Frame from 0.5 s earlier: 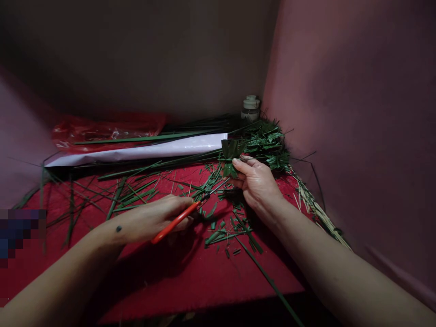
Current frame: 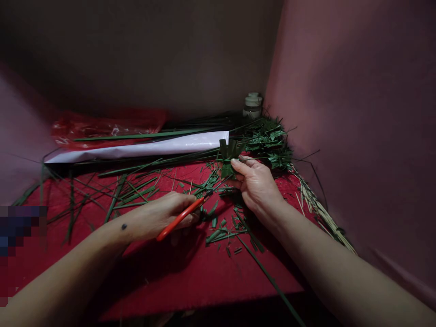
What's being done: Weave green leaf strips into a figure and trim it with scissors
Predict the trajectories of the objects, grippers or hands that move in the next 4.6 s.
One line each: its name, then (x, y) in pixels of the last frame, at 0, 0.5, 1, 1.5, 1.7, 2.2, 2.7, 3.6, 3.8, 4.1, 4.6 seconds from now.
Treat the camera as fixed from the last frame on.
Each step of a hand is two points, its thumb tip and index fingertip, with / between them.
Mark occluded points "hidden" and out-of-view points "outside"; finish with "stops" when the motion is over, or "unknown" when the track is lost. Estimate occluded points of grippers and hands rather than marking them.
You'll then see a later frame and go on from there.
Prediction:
orange and yellow scissors: (196, 205) (197, 204) (196, 204) (185, 193) (175, 170) (182, 172) (179, 172) (176, 197) (179, 198) stops
woven green leaf figure: (230, 161) (228, 162) (228, 161) (230, 157) (222, 163) (201, 199) (205, 191) (227, 166) stops
left hand: (201, 219)/(193, 225) (199, 221)/(194, 225) (204, 222)/(192, 225) (194, 202)/(185, 205) (194, 182)/(186, 185) (201, 190)/(189, 184) (201, 186)/(192, 180) (177, 213)/(174, 219) (184, 210)/(183, 213) (185, 210)/(185, 215) (185, 210)/(182, 217)
right hand: (232, 160)/(237, 158) (231, 162)/(232, 161) (231, 162)/(234, 161) (234, 160)/(238, 154) (226, 165)/(229, 161) (206, 203)/(207, 198) (200, 199)/(204, 189) (228, 167)/(231, 159) stops

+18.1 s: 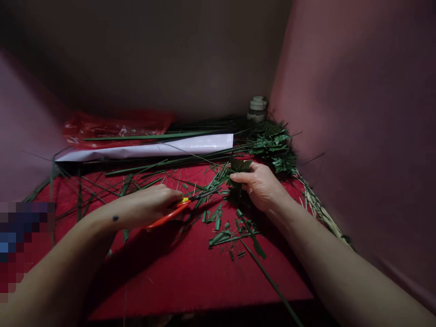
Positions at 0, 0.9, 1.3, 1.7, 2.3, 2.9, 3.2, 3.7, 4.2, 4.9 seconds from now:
orange and yellow scissors: hidden (191, 190) (192, 193) (190, 196) (190, 196) (190, 196) (190, 196) (190, 196) (190, 196) (187, 183)
woven green leaf figure: (238, 173) (234, 171) (234, 170) (227, 174) (213, 170) (218, 181) (220, 182) (229, 237) (216, 243) (226, 217)
right hand: (230, 178)/(232, 169) (227, 174)/(230, 164) (227, 176)/(228, 165) (220, 181)/(220, 174) (229, 185)/(228, 160) (221, 181)/(227, 176) (224, 178)/(227, 172) (218, 182)/(202, 197) (198, 191)/(198, 197) (228, 163)/(227, 167)

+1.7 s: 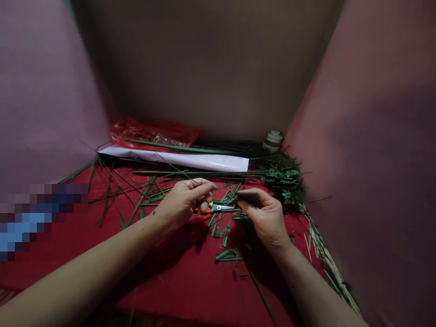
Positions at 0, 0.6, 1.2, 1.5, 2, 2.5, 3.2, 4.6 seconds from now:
orange and yellow scissors: (210, 207) (210, 207) (210, 207) (210, 207) (210, 207) (210, 207) (207, 196) (223, 212)
woven green leaf figure: (245, 197) (234, 191) (237, 201) (238, 203) (240, 255) (228, 257) (238, 236) (240, 240)
left hand: (214, 186)/(216, 189) (205, 179)/(208, 180) (211, 185)/(213, 184) (203, 175)/(205, 178) (217, 193)/(215, 199) (213, 194)/(212, 196) (204, 204)/(200, 206) (216, 226)/(216, 223)
right hand: (239, 201)/(239, 195) (245, 207)/(247, 184) (240, 202)/(243, 198) (243, 200)/(245, 195) (238, 203)/(222, 212) (220, 207)/(218, 212) (248, 188)/(245, 190) (244, 193)/(247, 193)

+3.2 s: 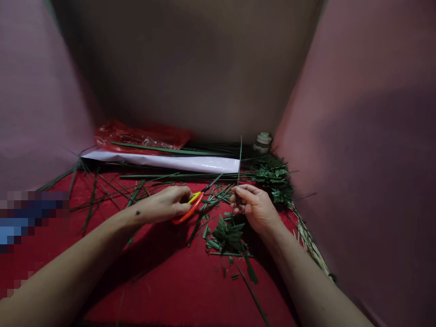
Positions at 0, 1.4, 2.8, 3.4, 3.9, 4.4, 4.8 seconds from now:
orange and yellow scissors: (198, 198) (214, 213) (198, 196) (195, 199) stops
woven green leaf figure: (229, 236) (230, 240) (231, 242) (231, 221) (226, 200) (229, 188) (232, 189)
left hand: (195, 207)/(191, 209) (207, 228)/(207, 225) (205, 192)/(203, 191) (226, 172)/(222, 174) (210, 156)/(209, 160) (204, 149)/(204, 152) (208, 153)/(209, 154)
right hand: (237, 188)/(235, 191) (234, 193)/(236, 193) (235, 191)/(233, 189) (238, 191)/(234, 188) (232, 208)/(230, 185) (231, 203)/(232, 193) (238, 191)/(240, 189)

